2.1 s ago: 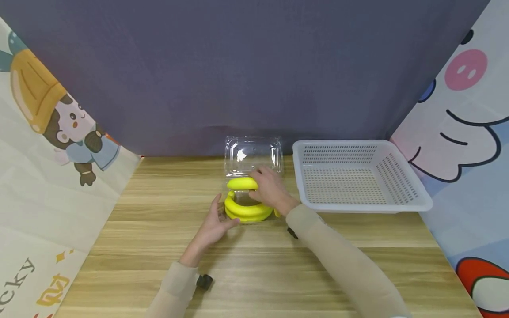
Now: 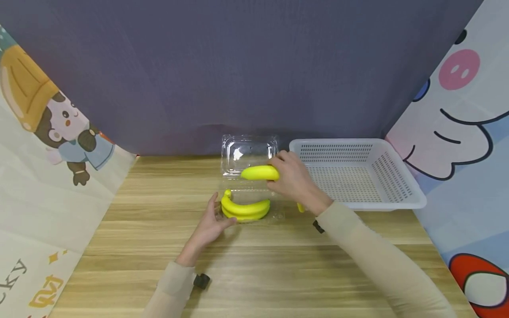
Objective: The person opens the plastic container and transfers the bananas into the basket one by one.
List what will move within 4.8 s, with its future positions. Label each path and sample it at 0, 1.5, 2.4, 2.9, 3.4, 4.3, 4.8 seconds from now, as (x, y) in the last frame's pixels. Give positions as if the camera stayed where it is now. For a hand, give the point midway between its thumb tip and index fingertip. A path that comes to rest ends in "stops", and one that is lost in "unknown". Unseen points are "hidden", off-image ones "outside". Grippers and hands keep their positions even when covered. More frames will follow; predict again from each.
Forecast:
single yellow banana: (274, 174) (302, 168) (328, 156) (337, 157) (343, 160) (348, 172) (347, 175)
right hand: (270, 175) (299, 170) (326, 156) (336, 157) (342, 160) (347, 173) (346, 175)

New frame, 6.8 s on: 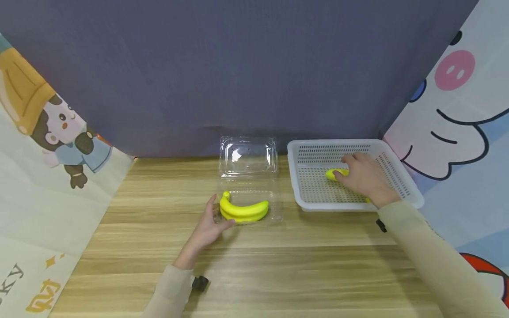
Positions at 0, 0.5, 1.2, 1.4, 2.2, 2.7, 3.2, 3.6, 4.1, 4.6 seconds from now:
right hand: (343, 167) (332, 164) (321, 167) (317, 169) (299, 174) (290, 177) (278, 178) (269, 183) (259, 187) (254, 194)

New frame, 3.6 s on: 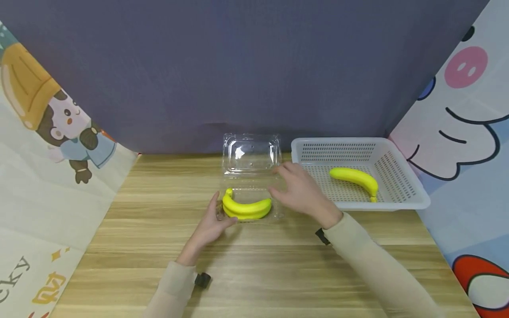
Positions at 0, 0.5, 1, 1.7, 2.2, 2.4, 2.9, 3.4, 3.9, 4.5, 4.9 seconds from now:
right hand: (272, 182) (262, 185) (257, 192) (246, 200) (242, 205) (241, 206) (246, 204) stops

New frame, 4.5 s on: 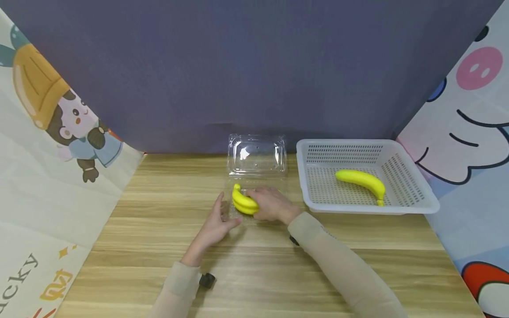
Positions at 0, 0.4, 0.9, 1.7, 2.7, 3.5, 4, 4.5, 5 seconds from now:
pair of yellow bananas: (254, 206) (255, 204) (255, 202) (257, 198) (272, 191) (294, 181) (303, 180) (311, 178) (318, 177)
right hand: (251, 209) (252, 207) (252, 205) (255, 201) (270, 194) (291, 182) (301, 180) (308, 177) (315, 177)

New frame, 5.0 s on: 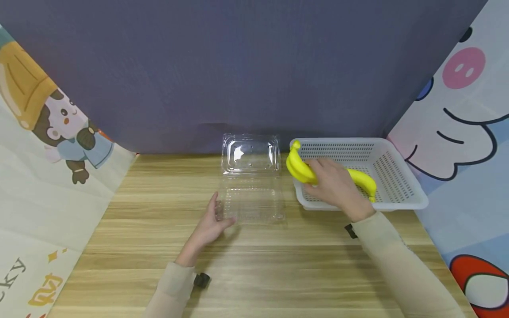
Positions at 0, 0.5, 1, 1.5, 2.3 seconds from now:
pair of yellow bananas: (312, 176) (321, 177) (328, 178) (331, 182) (330, 191)
right hand: (308, 175) (319, 175) (325, 178) (328, 181) (329, 186)

